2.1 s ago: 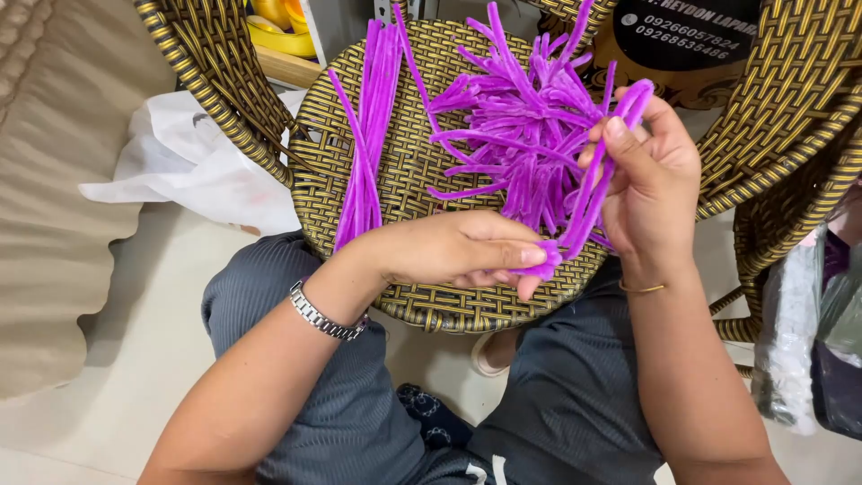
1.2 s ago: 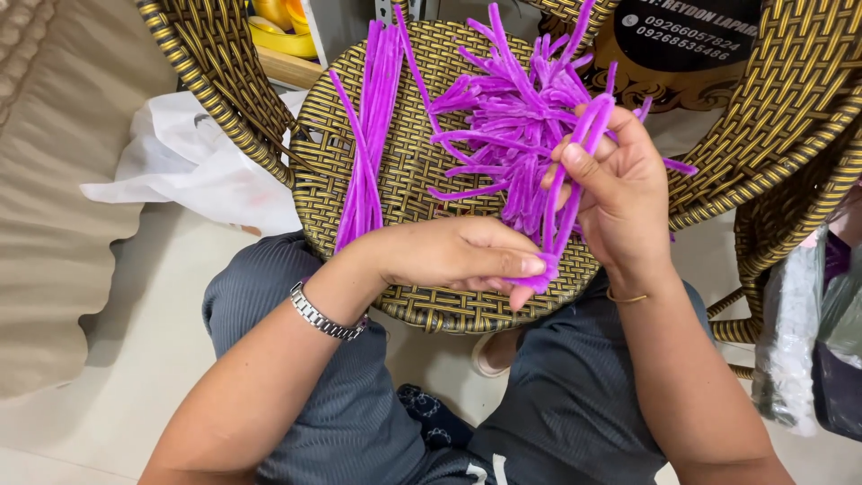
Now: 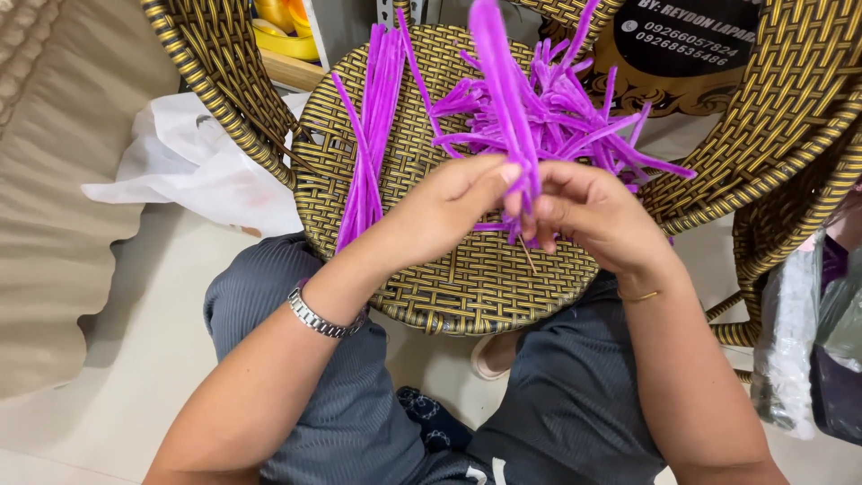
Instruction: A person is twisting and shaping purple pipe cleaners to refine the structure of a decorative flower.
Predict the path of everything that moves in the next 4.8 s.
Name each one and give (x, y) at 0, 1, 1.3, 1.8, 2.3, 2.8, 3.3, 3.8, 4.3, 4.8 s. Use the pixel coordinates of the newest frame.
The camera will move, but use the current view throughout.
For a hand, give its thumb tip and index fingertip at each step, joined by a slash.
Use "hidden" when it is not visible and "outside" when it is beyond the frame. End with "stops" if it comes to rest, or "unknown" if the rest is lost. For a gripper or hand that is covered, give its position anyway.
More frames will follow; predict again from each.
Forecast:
twisted purple pipe cleaner piece: (512, 128) (498, 147) (592, 175) (601, 132) (586, 149) (613, 134) (606, 137) (563, 147) (560, 139) (576, 153)
left hand: (525, 173)/(537, 211) (417, 86)/(420, 131) (518, 205)/(500, 237) (544, 195)/(545, 226) (541, 198)/(540, 228) (551, 207)/(557, 205) (533, 214)/(541, 209) (530, 208)/(532, 201) (531, 216)/(542, 202) (526, 224)/(523, 237)
right hand: (532, 205)/(514, 197) (564, 209)/(562, 234) (705, 114)/(709, 153) (577, 149)/(539, 143) (551, 167)/(533, 167) (616, 129)/(585, 163) (606, 132)/(585, 162) (538, 173)/(537, 164) (557, 181)/(534, 180) (546, 200)/(529, 225)

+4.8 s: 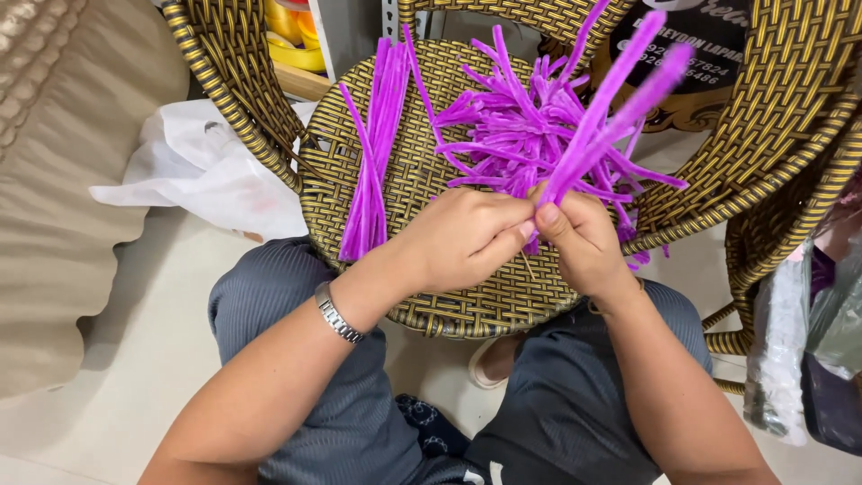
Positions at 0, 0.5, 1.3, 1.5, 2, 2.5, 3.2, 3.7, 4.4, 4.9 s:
twisted purple pipe cleaner piece: (572, 162) (576, 167) (545, 165) (537, 173) (556, 182) (549, 186) (527, 177) (529, 175) (561, 214) (590, 202)
left hand: (525, 227)/(522, 240) (526, 215)/(519, 246) (537, 201)/(529, 236) (538, 211)/(542, 228) (551, 202)/(574, 215) (548, 217)/(540, 241) (520, 205)/(514, 220) (527, 199)/(510, 225) (537, 253)/(530, 249) (563, 232)/(550, 251)
right hand: (544, 206)/(528, 230) (538, 198)/(528, 227) (562, 179)/(548, 177) (546, 196)/(551, 178) (590, 179)/(580, 177) (551, 200)/(550, 161) (541, 190)/(565, 139) (534, 194)/(560, 145) (532, 210)/(524, 200) (665, 141)/(629, 154)

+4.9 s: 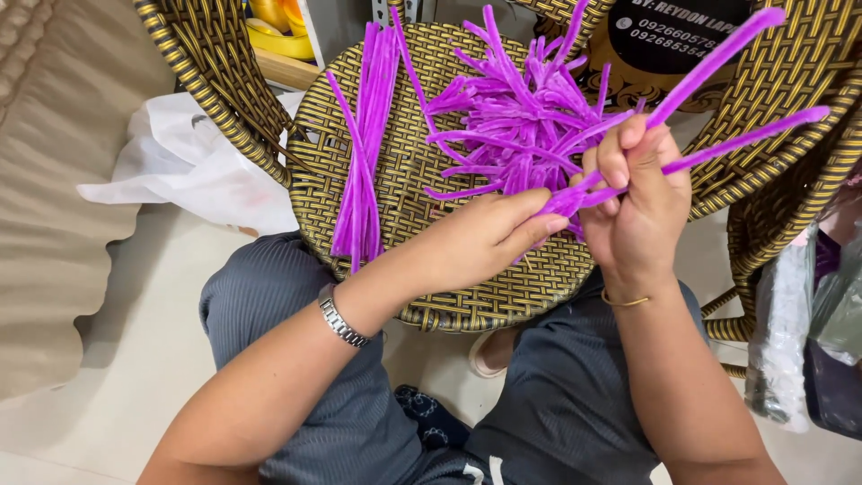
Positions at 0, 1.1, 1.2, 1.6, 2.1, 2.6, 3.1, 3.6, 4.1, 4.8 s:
twisted purple pipe cleaner piece: (586, 191) (574, 206) (583, 201) (610, 204) (567, 148) (509, 225) (502, 236) (507, 188) (515, 206) (517, 226)
left hand: (557, 223)/(545, 242) (554, 231)/(546, 241) (549, 227)/(555, 231) (589, 232)/(573, 228) (519, 181)/(514, 188) (499, 220)/(504, 226) (498, 230)/(493, 262) (503, 199)/(483, 134) (494, 203)/(499, 190) (502, 211)/(532, 213)
right hand: (664, 125)/(626, 140) (596, 169)/(565, 173) (623, 149)/(584, 169) (706, 117)/(685, 148) (799, 130)/outside (517, 222)/(513, 236) (511, 245)/(506, 233) (541, 196)/(534, 194) (524, 212)/(509, 210) (551, 204)/(534, 196)

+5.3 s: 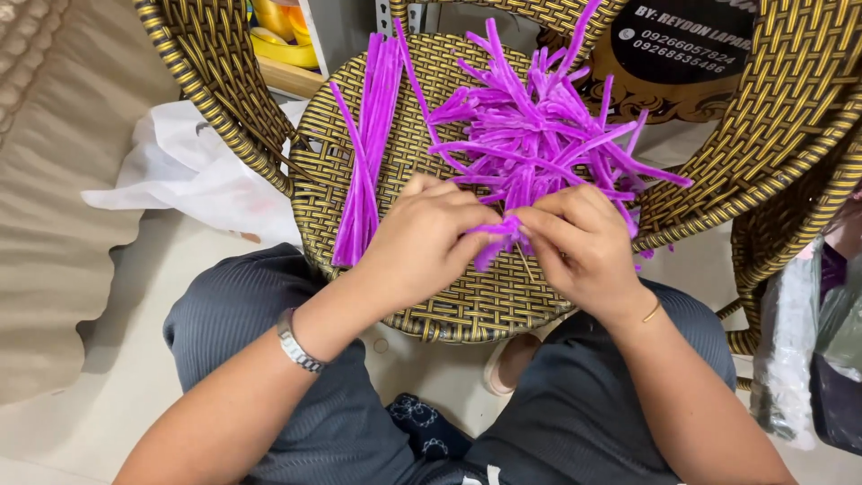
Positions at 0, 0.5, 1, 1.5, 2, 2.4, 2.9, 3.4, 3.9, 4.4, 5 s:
twisted purple pipe cleaner piece: (506, 230) (524, 224) (522, 224) (545, 253) (535, 248) (532, 195) (546, 193) (550, 199) (550, 199) hidden hidden
small bunch of purple pipe cleaners: hidden hidden hidden hidden hidden (365, 174) (357, 193) (368, 200) (367, 177) (368, 144) (468, 161)
left hand: (492, 239)/(501, 232) (504, 233)/(510, 231) (499, 228)/(498, 222) (531, 264)/(549, 273) (520, 242)/(532, 240) (404, 119)/(364, 153) (377, 182)/(350, 183) (373, 182)/(360, 192) (375, 177)/(368, 182) (379, 136)/(382, 158) (423, 168)/(432, 205)
right hand: (526, 222)/(516, 217) (536, 214)/(545, 200) (529, 231)/(524, 227) (547, 223)/(538, 229) (531, 220)/(525, 220) (536, 191)/(543, 164) (570, 161)/(579, 159) (395, 240)/(394, 205) (469, 168)/(452, 160) (499, 156)/(503, 135) (543, 143)/(532, 143)

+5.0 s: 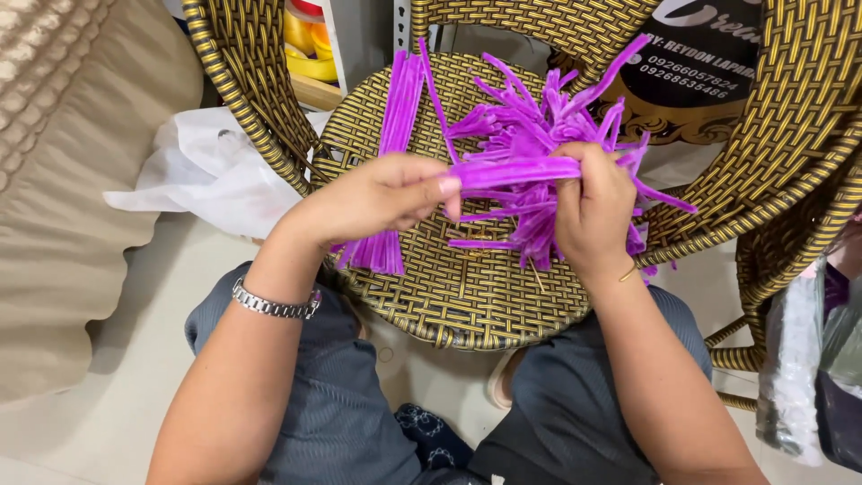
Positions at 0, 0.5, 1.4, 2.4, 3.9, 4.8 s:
small bunch of purple pipe cleaners: (492, 172) (507, 150) (466, 119) (513, 153) (452, 115) (504, 115)
left hand: (451, 178)/(457, 213) (510, 217)/(511, 187) (503, 162)/(506, 154) (521, 197)/(517, 181) (432, 111)/(444, 140) (500, 149)/(495, 150)
right hand: (562, 159)/(550, 158) (579, 177)/(569, 162) (489, 201)/(475, 201) (480, 244)/(474, 249) (483, 207)/(467, 221) (496, 204)/(474, 212)

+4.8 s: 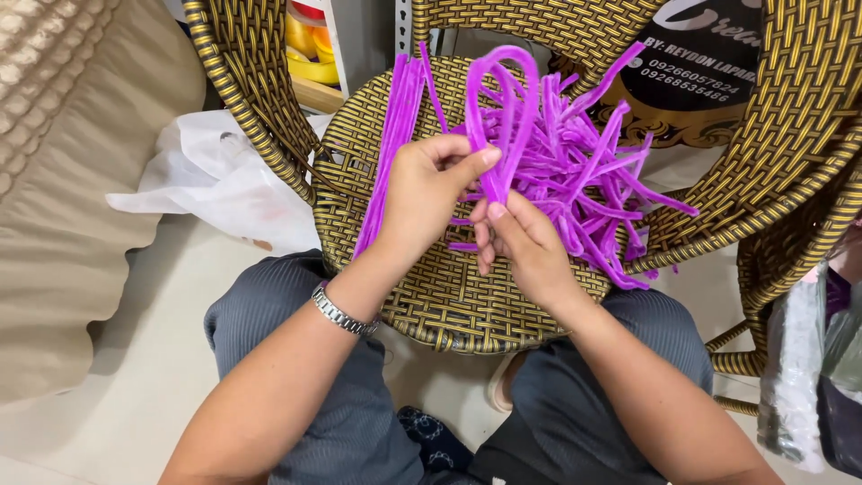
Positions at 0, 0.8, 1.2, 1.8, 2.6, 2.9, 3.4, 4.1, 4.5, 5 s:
small bunch of purple pipe cleaners: (502, 119) (486, 135) (511, 114) (517, 107) (508, 130) (503, 124) (487, 116) (501, 112) (516, 117) (508, 108)
left hand: (498, 152)/(494, 154) (493, 171)/(488, 183) (520, 194)/(510, 194) (493, 165)/(491, 186) (507, 186)/(503, 186) (506, 175)/(504, 176) (505, 164)/(509, 170) (507, 168)/(508, 172) (521, 185)/(518, 181) (529, 178)/(528, 178)
right hand: (494, 207)/(472, 215) (499, 204)/(489, 229) (511, 202)/(508, 215) (525, 195)/(512, 211) (482, 226)/(467, 239) (495, 212)/(469, 211) (494, 207)/(481, 219) (508, 204)/(484, 219) (508, 213)/(485, 229) (521, 193)/(502, 217)

